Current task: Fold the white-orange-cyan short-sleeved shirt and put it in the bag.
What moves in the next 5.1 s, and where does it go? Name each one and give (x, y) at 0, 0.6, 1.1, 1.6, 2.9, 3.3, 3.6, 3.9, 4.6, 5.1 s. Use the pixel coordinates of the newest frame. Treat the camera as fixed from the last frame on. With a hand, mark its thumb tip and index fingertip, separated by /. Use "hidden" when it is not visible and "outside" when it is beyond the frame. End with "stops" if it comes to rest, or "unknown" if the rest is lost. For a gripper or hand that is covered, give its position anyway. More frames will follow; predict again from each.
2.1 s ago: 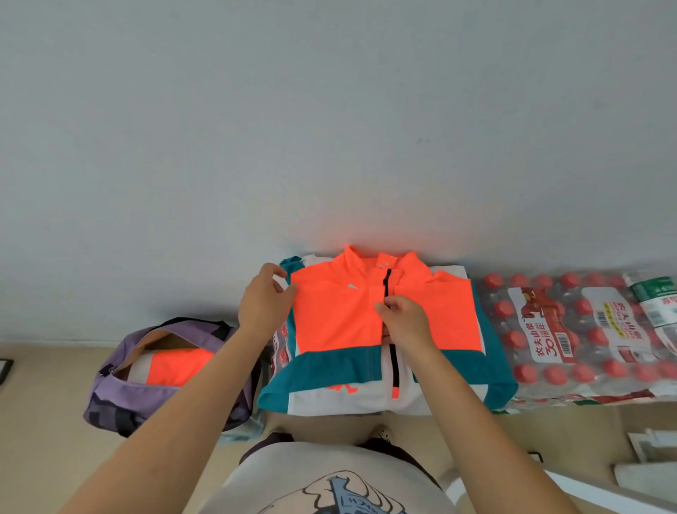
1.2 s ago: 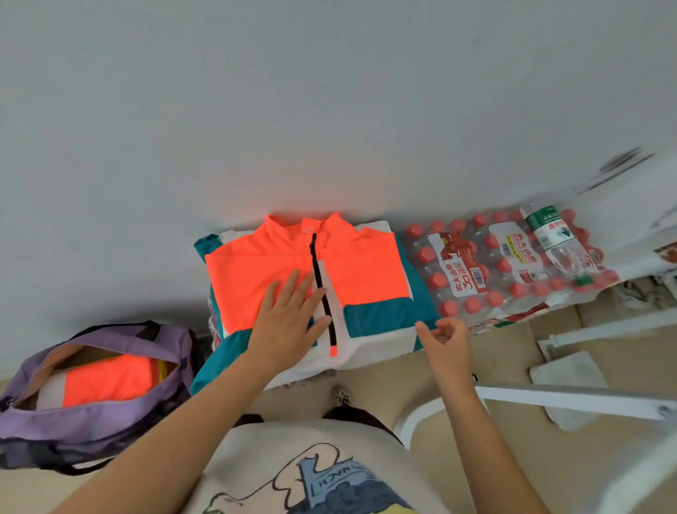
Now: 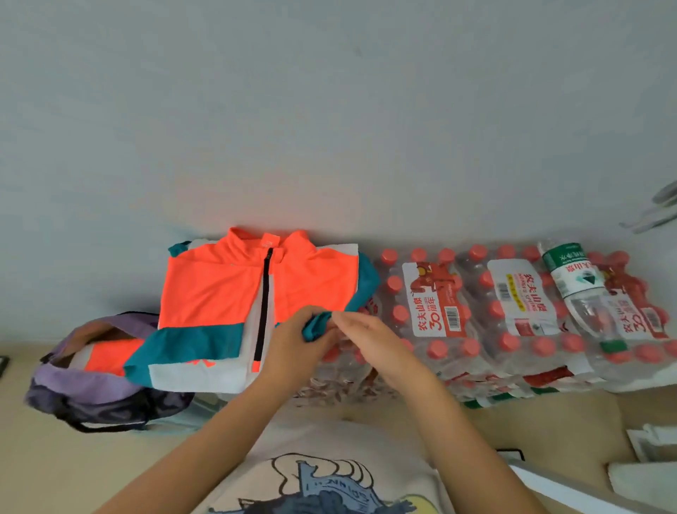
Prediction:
white-orange-cyan shirt: (254, 311) (254, 303) (245, 297) (177, 319) (200, 314) (203, 323) (248, 321) (288, 320) (290, 314) (269, 310)
left hand: (341, 330)/(337, 320) (317, 303)/(304, 294) (303, 298)/(278, 309) (146, 310)/(145, 316) (163, 315)/(161, 312) (245, 291)/(263, 280) (286, 281)/(293, 271) (289, 271)/(271, 262) (238, 267)/(230, 272) (216, 270)/(209, 271)
right hand: (332, 313)/(319, 324) (332, 293)/(333, 291) (313, 275)/(320, 270) (109, 251)/(137, 269) (250, 299)/(254, 307) (241, 313)/(243, 313) (289, 314)/(299, 314) (350, 275)/(368, 282) (309, 282)/(323, 261) (324, 282)/(354, 260)

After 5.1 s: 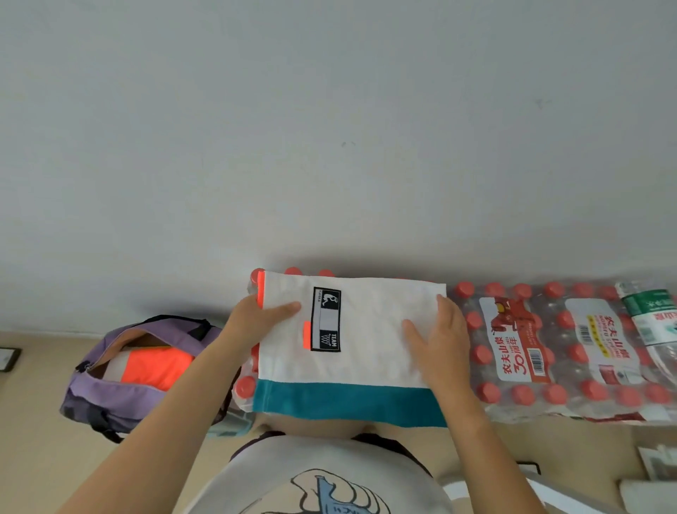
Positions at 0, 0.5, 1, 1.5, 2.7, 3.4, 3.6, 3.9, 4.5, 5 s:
white-orange-cyan shirt: (351, 348) (350, 338) (350, 344) (351, 350) (340, 362) (322, 352) (278, 345) (263, 362) (292, 333) (304, 336)
left hand: (299, 302)/(287, 301) (284, 294)/(273, 292) (284, 323)/(247, 275) (339, 385)/(341, 432) (274, 386)/(239, 392) (236, 355)/(228, 343) (194, 345)/(192, 335) (189, 298)/(194, 294) (261, 337)/(240, 308) (292, 329)/(281, 297)
right hand: (408, 320)/(438, 297) (435, 313)/(436, 322) (430, 343)/(445, 350) (367, 296)/(368, 275) (367, 271)/(356, 248) (364, 297)/(355, 287) (341, 316)/(336, 308) (331, 281)/(331, 273) (338, 345)/(350, 320) (333, 287)/(347, 289)

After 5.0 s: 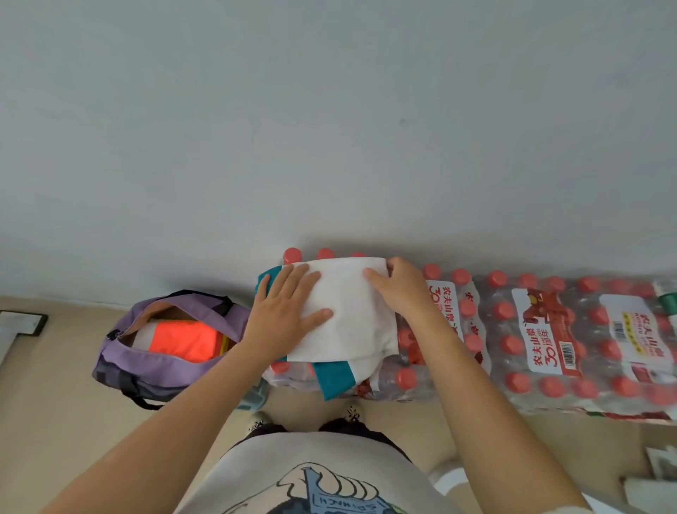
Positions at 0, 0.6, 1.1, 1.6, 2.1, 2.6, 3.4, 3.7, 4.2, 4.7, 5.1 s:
white-orange-cyan shirt: (336, 316) (315, 334) (354, 303) (374, 324) (382, 319) (383, 324) (382, 321) (384, 316) (381, 325) (380, 316) (379, 304)
left hand: (328, 309)/(314, 277) (354, 292)/(379, 246) (319, 298)/(321, 286) (326, 266)/(315, 257) (324, 252)/(312, 258) (309, 290)/(284, 283) (422, 348)/(409, 328) (408, 348)/(403, 348) (378, 371)/(375, 341) (426, 358)/(416, 328) (348, 284)/(334, 289)
right hand: (367, 269)/(379, 272) (336, 298)/(332, 289) (430, 264)/(421, 261) (447, 281)/(450, 272) (463, 279)/(464, 287) (455, 300)/(469, 296) (458, 291)/(441, 295) (485, 345)/(465, 343) (459, 368)/(466, 369) (444, 303)/(421, 309) (449, 255)/(422, 261)

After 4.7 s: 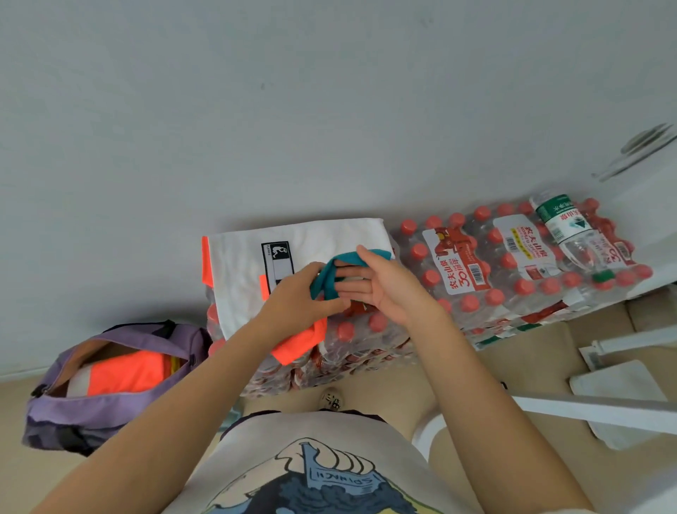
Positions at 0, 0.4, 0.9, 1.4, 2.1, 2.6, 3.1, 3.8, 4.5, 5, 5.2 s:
white-orange-cyan shirt: (301, 276) (303, 269) (303, 264) (304, 267) (309, 266) (309, 262) (314, 259) (310, 255) (322, 285) (311, 297) (312, 297)
left hand: (349, 301)/(338, 279) (269, 257)/(256, 266) (269, 266)/(254, 249) (253, 221)/(249, 225) (295, 245)/(274, 218) (292, 235)/(276, 226) (334, 236)/(307, 221) (296, 223)/(270, 222) (313, 348)/(284, 341) (321, 314)/(317, 324) (314, 307)/(314, 322)
right hand: (355, 248)/(337, 260) (354, 208)/(333, 220) (324, 253)/(326, 259) (332, 227)/(337, 224) (329, 222)/(361, 210) (354, 202)/(360, 205) (375, 200)/(374, 186) (402, 190)/(397, 176) (344, 283)/(345, 289) (299, 241)/(296, 236) (296, 237)/(300, 241)

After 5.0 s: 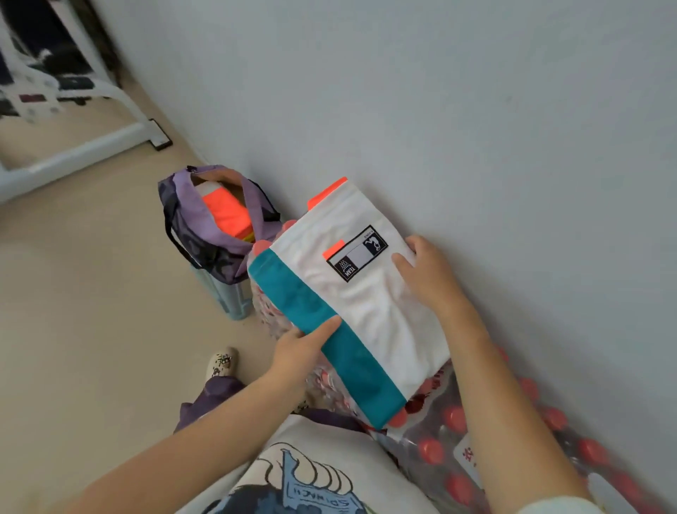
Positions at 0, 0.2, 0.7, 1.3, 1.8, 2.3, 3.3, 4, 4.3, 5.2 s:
white-orange-cyan shirt: (351, 299) (353, 300) (359, 299) (364, 306) (365, 307) (349, 299) (343, 280) (324, 250) (317, 243) (222, 191)
left hand: (339, 316)/(330, 320) (342, 306)/(331, 316) (350, 292)/(339, 296) (368, 291)/(370, 288) (350, 286)/(339, 270) (328, 257)/(314, 245) (315, 261)/(310, 249) (295, 205)/(296, 219) (302, 203)/(302, 213) (210, 183)/(212, 186)
right hand: (396, 255)/(399, 251) (398, 251)/(397, 258) (404, 257)/(403, 255) (405, 277)/(395, 275) (426, 277)/(422, 257) (401, 272)/(402, 259) (379, 259)/(386, 244) (372, 249)/(376, 255) (365, 232)/(366, 245) (227, 204)/(238, 203)

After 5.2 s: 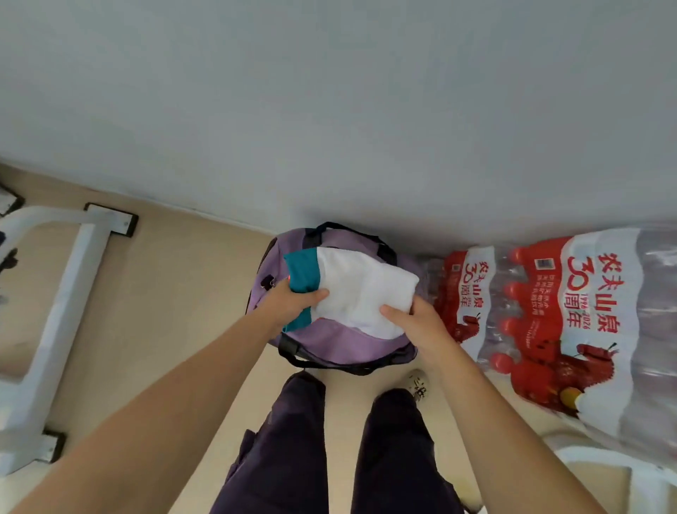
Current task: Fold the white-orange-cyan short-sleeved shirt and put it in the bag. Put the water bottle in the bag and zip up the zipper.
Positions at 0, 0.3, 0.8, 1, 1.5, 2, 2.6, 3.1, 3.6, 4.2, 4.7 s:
white-orange-cyan shirt: (349, 290) (339, 315) (344, 293) stops
purple duffel bag: (338, 316) (338, 316) (338, 303) (337, 306) (345, 297) (343, 302) (358, 281) (358, 281) (358, 281) (358, 281) (322, 304)
green-capped water bottle: hidden hidden hidden hidden hidden hidden outside outside hidden (668, 486) (353, 350)
left hand: (328, 292)/(321, 288) (311, 308)/(294, 310) (290, 336)/(254, 330) (293, 368)/(263, 353) (305, 300)/(288, 261) (303, 301)/(288, 292) outside outside outside (358, 346)/(348, 341) (324, 348)/(324, 369)
right hand: (378, 308)/(383, 293) (368, 317)/(370, 314) (381, 358)/(408, 376) (375, 362)/(399, 381) (393, 306)/(415, 280) (406, 341)/(409, 312) outside outside outside (545, 396)/(559, 332) (364, 332)/(365, 325)

